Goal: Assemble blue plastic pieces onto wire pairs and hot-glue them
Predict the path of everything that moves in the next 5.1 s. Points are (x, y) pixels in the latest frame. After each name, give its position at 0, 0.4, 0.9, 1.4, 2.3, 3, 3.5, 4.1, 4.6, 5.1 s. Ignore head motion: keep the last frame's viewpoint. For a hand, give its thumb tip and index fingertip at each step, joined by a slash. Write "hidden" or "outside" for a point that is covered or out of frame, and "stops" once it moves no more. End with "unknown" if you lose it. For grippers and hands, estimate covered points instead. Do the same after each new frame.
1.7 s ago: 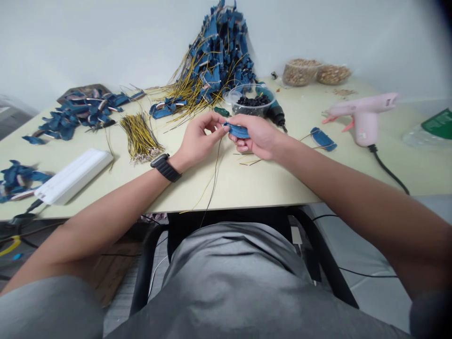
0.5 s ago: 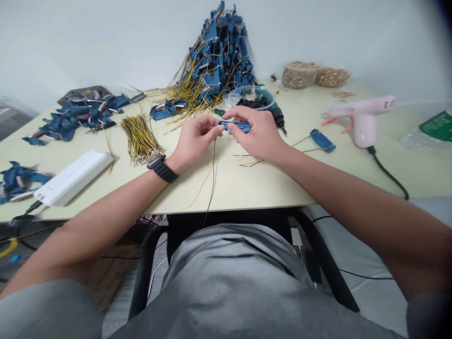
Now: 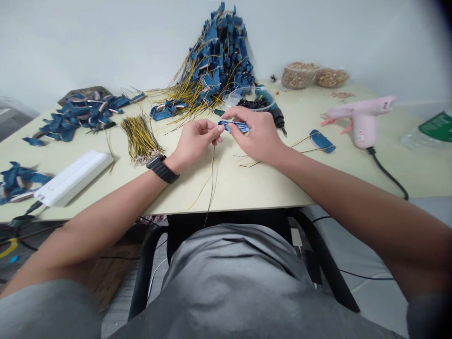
left hand: (234, 124)/(217, 136) (234, 118)/(219, 139) (228, 121)/(221, 138) (228, 122)/(220, 140) (235, 117)/(217, 139) (230, 117)/(220, 138) (230, 111)/(225, 135) (230, 109)/(224, 134) (227, 116)/(222, 127) (220, 123)/(216, 128)

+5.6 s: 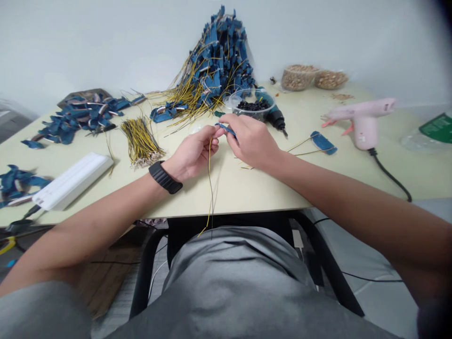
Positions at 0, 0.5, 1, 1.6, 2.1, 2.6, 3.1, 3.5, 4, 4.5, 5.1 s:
left hand: (220, 125)/(214, 131) (221, 127)/(218, 130) (227, 125)/(223, 131) (234, 129)/(215, 140) (227, 132)/(219, 126) (227, 130)/(224, 123) (235, 128)/(222, 125) (235, 132)/(218, 125) (238, 133)/(218, 125) (232, 139)/(224, 132) (231, 148)/(226, 125)
right hand: (229, 131)/(214, 124) (230, 129)/(216, 123) (230, 127)/(217, 124) (231, 130)/(214, 127) (226, 131)/(220, 116) (220, 126)/(225, 114) (218, 125)/(227, 114) (217, 125)/(227, 115) (215, 126)/(234, 124) (221, 132)/(238, 131) (223, 131)/(240, 128)

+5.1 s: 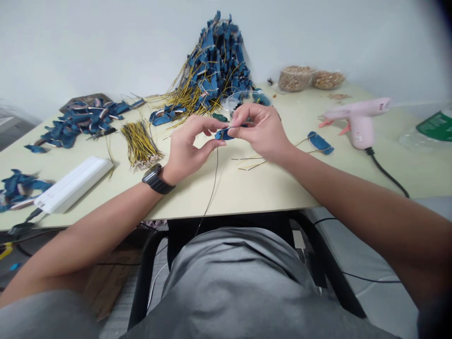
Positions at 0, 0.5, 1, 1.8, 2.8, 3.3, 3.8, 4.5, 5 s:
blue plastic piece with yellow and black wires: (226, 134) (223, 132) (221, 133) (224, 142) (207, 123) stops
left hand: (227, 149)/(222, 127) (228, 152)/(218, 124) (225, 151)/(215, 123) (226, 153)/(227, 136) (209, 132)/(190, 118) (211, 130)/(191, 119) (213, 131)/(193, 118) (214, 133)/(192, 118) (218, 128)/(194, 119)
right hand: (219, 133)/(236, 130) (213, 130)/(225, 130) (212, 137)/(229, 130) (211, 141)/(227, 131) (226, 112)/(242, 119) (237, 105)/(244, 113) (227, 126)/(233, 128) (248, 135)/(242, 137) (238, 143)/(244, 149)

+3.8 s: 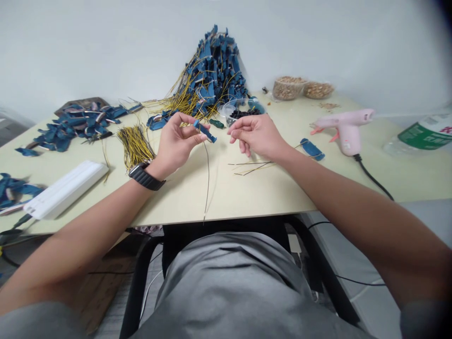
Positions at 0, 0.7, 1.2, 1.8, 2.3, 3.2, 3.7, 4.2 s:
blue plastic piece with yellow and black wires: (205, 131) (204, 131) (204, 130) (203, 124) (217, 131) (201, 142) (206, 151) (206, 150)
pink hot glue gun: (348, 125) (348, 125) (348, 125) (348, 125) (348, 125) (348, 125) (348, 125) (345, 91)
left hand: (209, 137)/(190, 124) (211, 139)/(190, 124) (214, 134)/(191, 125) (212, 128)/(188, 116) (218, 124)/(204, 124) (201, 141)/(195, 131) (206, 153)/(202, 140) (205, 153)/(204, 141)
right hand: (224, 132)/(229, 135) (244, 142)/(238, 144) (234, 149)/(239, 155) (220, 129)/(239, 147) (186, 129)/(196, 133) (352, 149)/(389, 155) (318, 126)/(340, 151) (315, 116)/(318, 118)

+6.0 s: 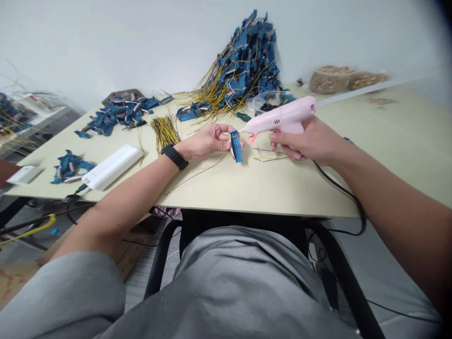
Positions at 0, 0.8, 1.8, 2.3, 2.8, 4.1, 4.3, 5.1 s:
pink hot glue gun: (285, 117) (283, 118) (284, 120) (286, 118) (284, 119) (286, 117) (290, 115) (282, 126)
right hand: (266, 139)/(273, 145) (256, 142)/(275, 142) (258, 143)/(278, 147) (258, 143)/(277, 142) (259, 143)/(276, 142) (260, 142)/(273, 141) (261, 143)/(277, 141) (262, 151)/(273, 151)

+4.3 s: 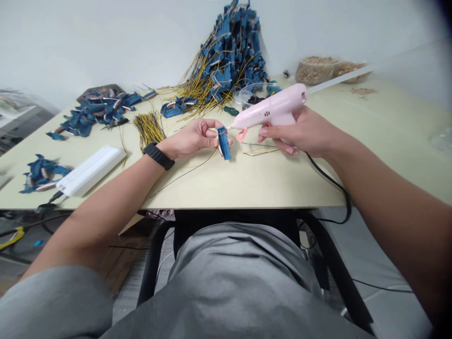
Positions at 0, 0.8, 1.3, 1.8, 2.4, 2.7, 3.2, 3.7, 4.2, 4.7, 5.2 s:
blue plastic piece with yellow and black wires: (224, 143) (224, 140) (224, 137) (222, 130) (222, 131) (221, 133) (223, 137) (223, 138) (222, 139) stops
pink hot glue gun: (275, 106) (269, 118) (267, 120) (268, 116) (270, 113) (321, 77) (388, 114) stops
left hand: (226, 142)/(220, 135) (226, 145)/(220, 130) (225, 140)/(217, 126) (225, 135)/(214, 122) (222, 136)/(213, 121) (223, 138)/(212, 121) (228, 142)/(216, 129) (224, 140)/(218, 130) (223, 139)/(218, 129) (219, 141)/(220, 130) (218, 145)/(219, 129)
right hand: (249, 137)/(265, 135) (250, 145)/(261, 145) (245, 146)/(263, 146) (247, 142)/(265, 140) (249, 138)/(264, 139) (294, 101)/(295, 110) (366, 126)/(364, 130) (378, 141)/(420, 126) (263, 148)/(274, 140) (225, 163)/(210, 128) (222, 162)/(208, 127)

